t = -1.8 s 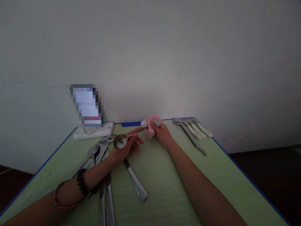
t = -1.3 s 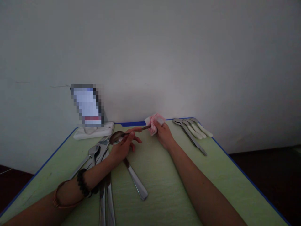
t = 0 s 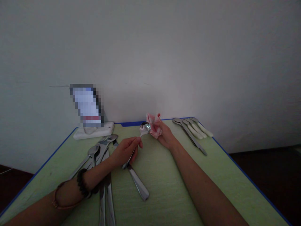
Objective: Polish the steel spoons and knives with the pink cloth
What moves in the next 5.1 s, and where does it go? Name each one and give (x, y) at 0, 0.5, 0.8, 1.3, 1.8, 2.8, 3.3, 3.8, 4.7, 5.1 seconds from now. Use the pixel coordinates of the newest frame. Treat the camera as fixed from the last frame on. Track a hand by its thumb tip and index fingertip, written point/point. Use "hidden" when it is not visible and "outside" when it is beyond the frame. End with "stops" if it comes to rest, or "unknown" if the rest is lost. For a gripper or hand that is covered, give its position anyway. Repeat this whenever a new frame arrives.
pink cloth: (153, 125) (150, 126) (147, 131) (150, 128) stops
left hand: (141, 137)/(142, 147) (141, 138)/(143, 148) (143, 139)/(143, 149) (145, 143)/(146, 149) stops
right hand: (153, 122)/(152, 117) (158, 118)/(149, 116) (149, 123)/(144, 126) (147, 125)/(147, 125) (150, 122)/(148, 124) (149, 122)/(148, 125) (149, 125)/(149, 121) (148, 122)/(147, 126) (151, 123)/(149, 123) (149, 123)/(147, 123)

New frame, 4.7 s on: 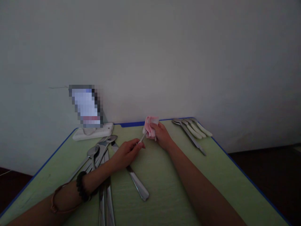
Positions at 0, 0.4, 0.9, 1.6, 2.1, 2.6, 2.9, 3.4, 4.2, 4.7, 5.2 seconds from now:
round steel spoon: (142, 139) (142, 141) (143, 142) (147, 139) (146, 140) (146, 139) (145, 132) (150, 139) (147, 141) (147, 139) (146, 131)
pink cloth: (150, 127) (150, 129) (150, 129) (155, 125) (154, 126) (156, 125) (149, 130) (151, 129) (154, 128) (156, 127) (161, 122)
left hand: (144, 143)/(143, 149) (145, 145)/(144, 151) (145, 146)/(139, 154) (145, 147)/(140, 156) (145, 148)/(141, 155) (144, 146)/(140, 157) (143, 143)/(139, 154) (145, 150)/(138, 159) (145, 150)/(139, 160) (144, 149)/(138, 160) (138, 139)/(135, 152)
right hand: (150, 123)/(148, 124) (148, 124)/(146, 124) (148, 124)/(146, 124) (155, 118)/(153, 118) (153, 120)/(152, 121) (155, 119)/(153, 124) (148, 124)/(145, 129) unknown

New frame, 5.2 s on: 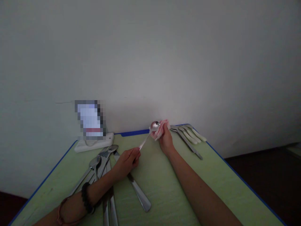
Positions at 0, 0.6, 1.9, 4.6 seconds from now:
round steel spoon: (146, 139) (142, 131) (184, 124) (182, 135)
pink cloth: (159, 130) (139, 141) stops
left hand: (139, 147)/(136, 160) (136, 143)/(136, 155) (145, 154)/(143, 166) (147, 158)/(143, 167)
right hand: (164, 123)/(156, 123) (146, 134)/(145, 133) (180, 125)/(178, 127) (182, 138)/(182, 134)

